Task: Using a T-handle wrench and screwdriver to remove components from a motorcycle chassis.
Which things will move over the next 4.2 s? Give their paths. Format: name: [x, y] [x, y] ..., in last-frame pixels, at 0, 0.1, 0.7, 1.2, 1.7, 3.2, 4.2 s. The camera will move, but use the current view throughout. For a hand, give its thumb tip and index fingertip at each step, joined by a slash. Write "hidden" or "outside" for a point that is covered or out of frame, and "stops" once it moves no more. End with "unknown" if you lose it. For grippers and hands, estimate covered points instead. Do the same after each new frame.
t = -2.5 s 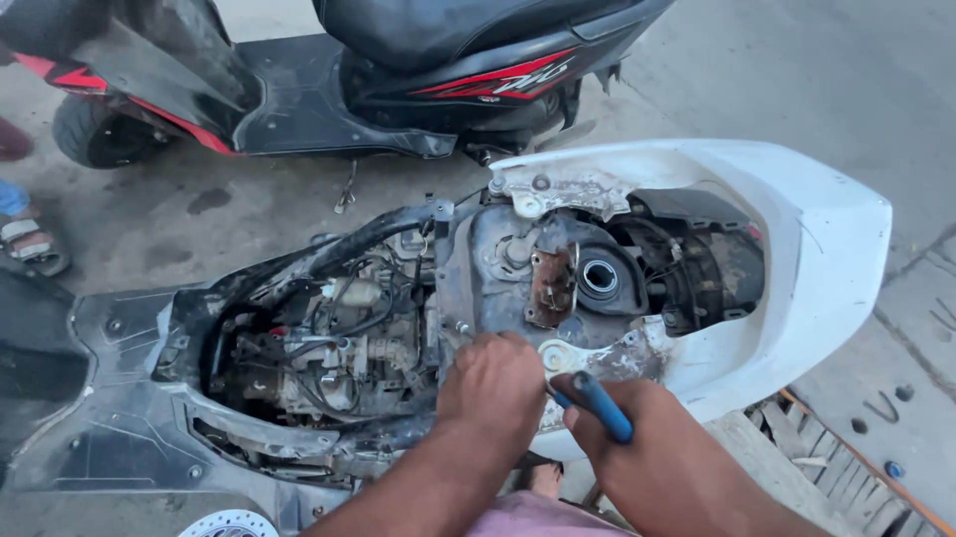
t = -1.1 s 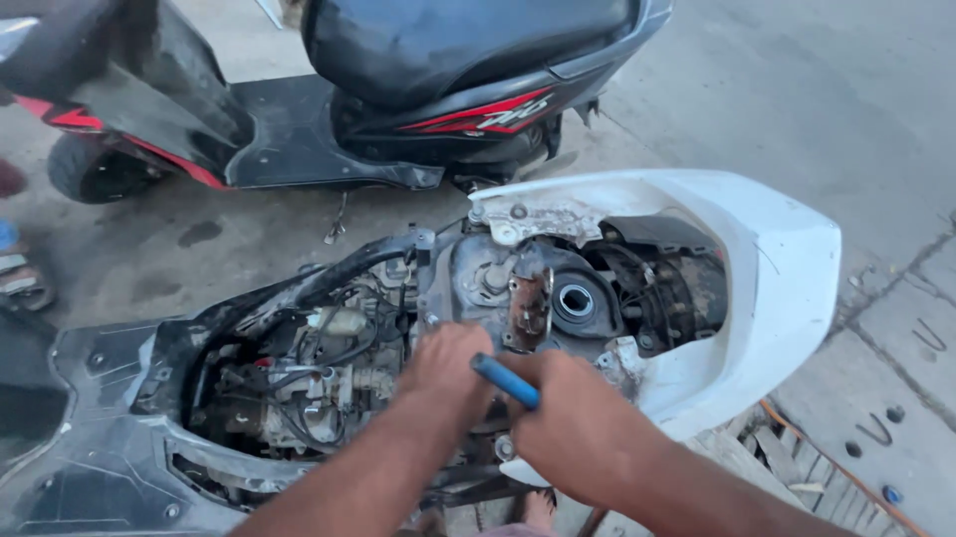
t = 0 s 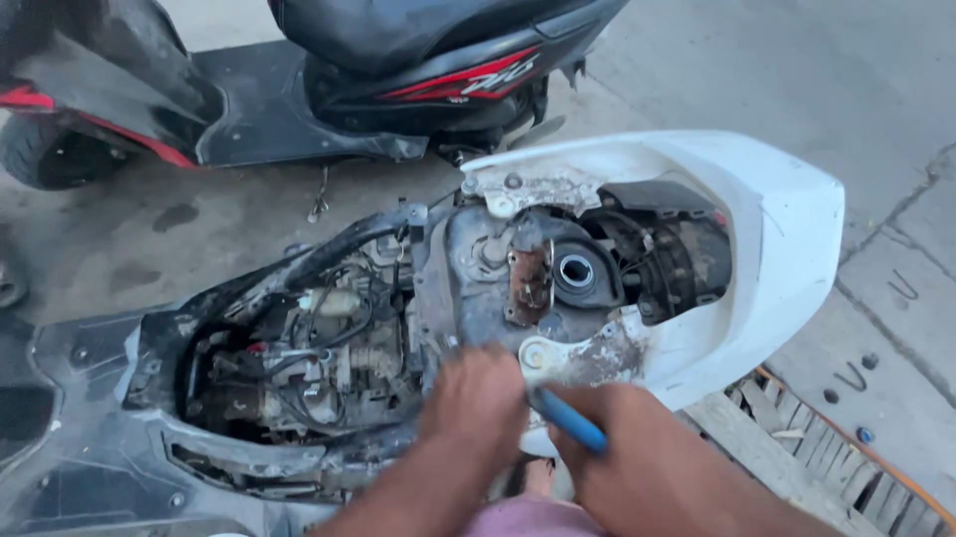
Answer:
blue T-handle socket wrench: [550, 409] [553, 405] [569, 413] [541, 438] [539, 432] [323, 195] [329, 182]
left hand: [502, 399]/[493, 371] [504, 391]/[497, 372] [510, 402]/[510, 394] [504, 422]/[498, 393] [494, 403]/[484, 380] [296, 534]/outside [270, 201]/[283, 185]
right hand: [566, 438]/[552, 440] [568, 433]/[558, 438] [590, 450]/[567, 424] [591, 465]/[538, 417] [586, 486]/[543, 418] [365, 237]/[356, 171] [380, 216]/[387, 203]

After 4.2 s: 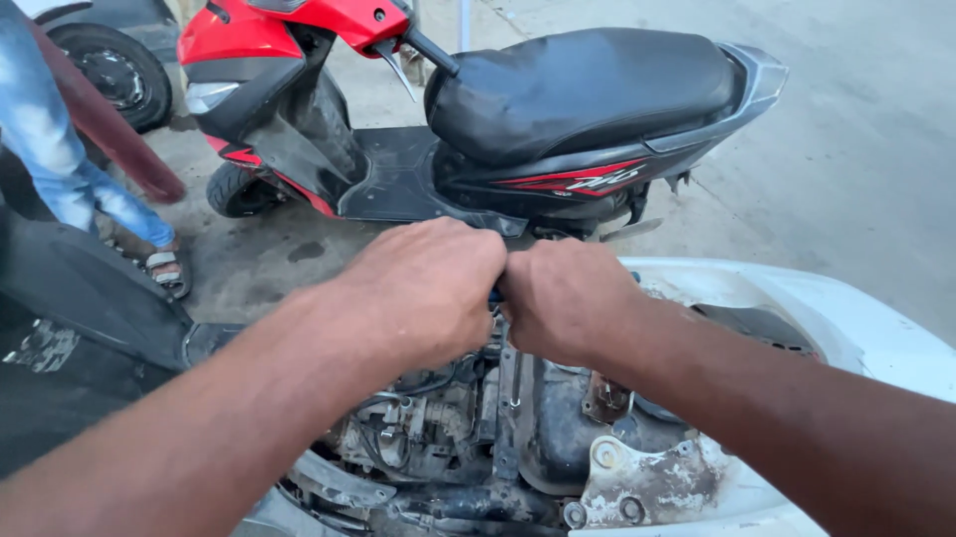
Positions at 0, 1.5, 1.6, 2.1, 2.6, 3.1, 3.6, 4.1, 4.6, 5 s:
blue T-handle socket wrench: [497, 291] [586, 341] [588, 335] [614, 377] [610, 380] [592, 303] [558, 298] [595, 325] [569, 310] [521, 281]
left hand: [461, 307]/[466, 291] [588, 360]/[547, 357] [602, 374]/[579, 362] [654, 416]/[624, 385] [635, 376]/[591, 342] [598, 344]/[561, 315] [585, 353]/[533, 325] [613, 394]/[564, 347] [572, 339]/[521, 308] [533, 342]/[501, 308]
right hand: [528, 321]/[533, 310] [532, 342]/[569, 282] [532, 358]/[561, 301] [540, 389]/[552, 358] [526, 369]/[557, 382] [536, 342]/[580, 322] [531, 354]/[526, 339] [553, 371]/[549, 370] [508, 339]/[498, 337] [525, 347]/[519, 353]

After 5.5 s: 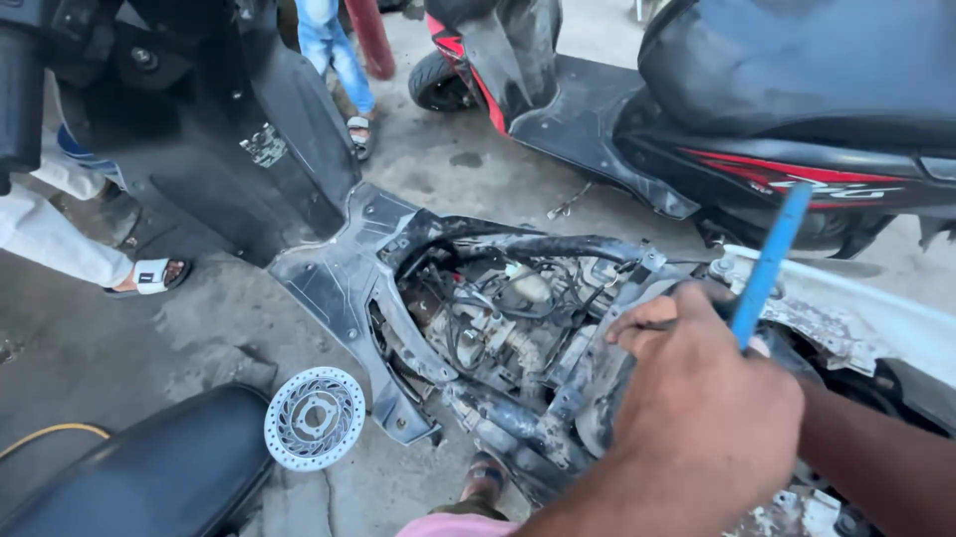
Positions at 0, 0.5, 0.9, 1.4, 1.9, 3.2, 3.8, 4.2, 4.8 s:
blue T-handle socket wrench: [724, 328] [733, 319] [751, 344] [767, 375] [773, 372] [738, 360] [732, 346] [818, 481] [750, 496]
left hand: [756, 374]/[707, 332] [762, 349]/[685, 320] [788, 394]/[711, 357] [815, 424]/[720, 385] [824, 421]/[729, 373] [724, 360]/[732, 355] [763, 391]/[712, 330] [838, 527]/[796, 503] [773, 513]/[750, 485]
right hand: [668, 339]/[655, 343] [665, 362]/[651, 363] [670, 392]/[654, 392] [674, 370]/[650, 371] [670, 404]/[637, 402] [696, 386]/[708, 397] [765, 500]/[754, 434] outside/[916, 512] outside/[786, 510]

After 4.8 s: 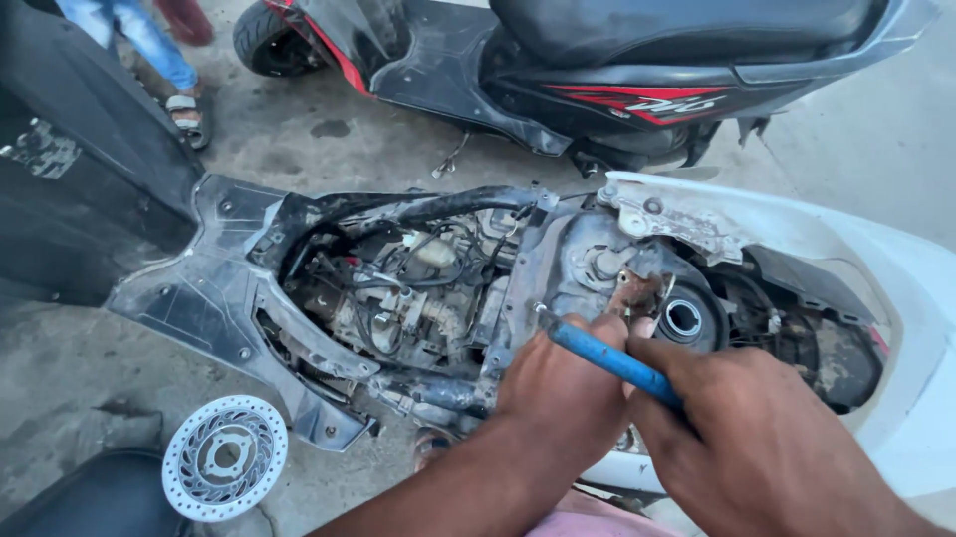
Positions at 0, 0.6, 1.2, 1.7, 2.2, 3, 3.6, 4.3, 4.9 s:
blue T-handle socket wrench: [612, 365] [597, 363] [599, 379] [700, 329] [866, 350] [902, 475] [821, 440] [792, 426] [757, 371]
rusty metal latch bracket: [635, 297] [635, 297] [635, 297] [635, 297] [635, 297] [555, 264] [563, 268] [554, 280] [541, 292]
left hand: [632, 373]/[614, 357] [646, 362]/[625, 360] [637, 387]/[609, 384] [504, 328]/[448, 294] [605, 322]/[551, 314] [546, 282]/[513, 293] [554, 287]/[525, 297] [529, 266]/[505, 275] [460, 287]/[468, 319]
right hand: [642, 397]/[641, 368] [626, 408]/[612, 374] [622, 430]/[618, 409] [738, 377]/[713, 348] outside/[901, 394] outside outside/[931, 490] [907, 499]/[884, 471] [858, 420]/[833, 392]

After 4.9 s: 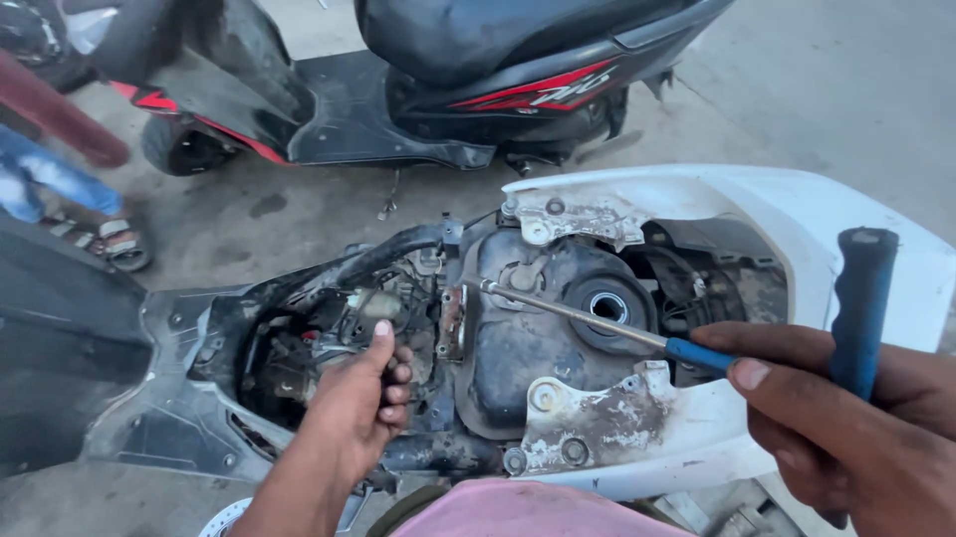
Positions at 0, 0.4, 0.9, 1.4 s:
blue T-handle socket wrench: [669, 348] [674, 351] [687, 328] [712, 344]
left hand: [386, 331]/[404, 360] [379, 353]/[386, 366] [390, 395]/[390, 395] [373, 341]/[361, 340]
right hand: [764, 376]/[743, 350] [760, 375]/[730, 350] [768, 335]/[732, 323] [798, 367]/[774, 346]

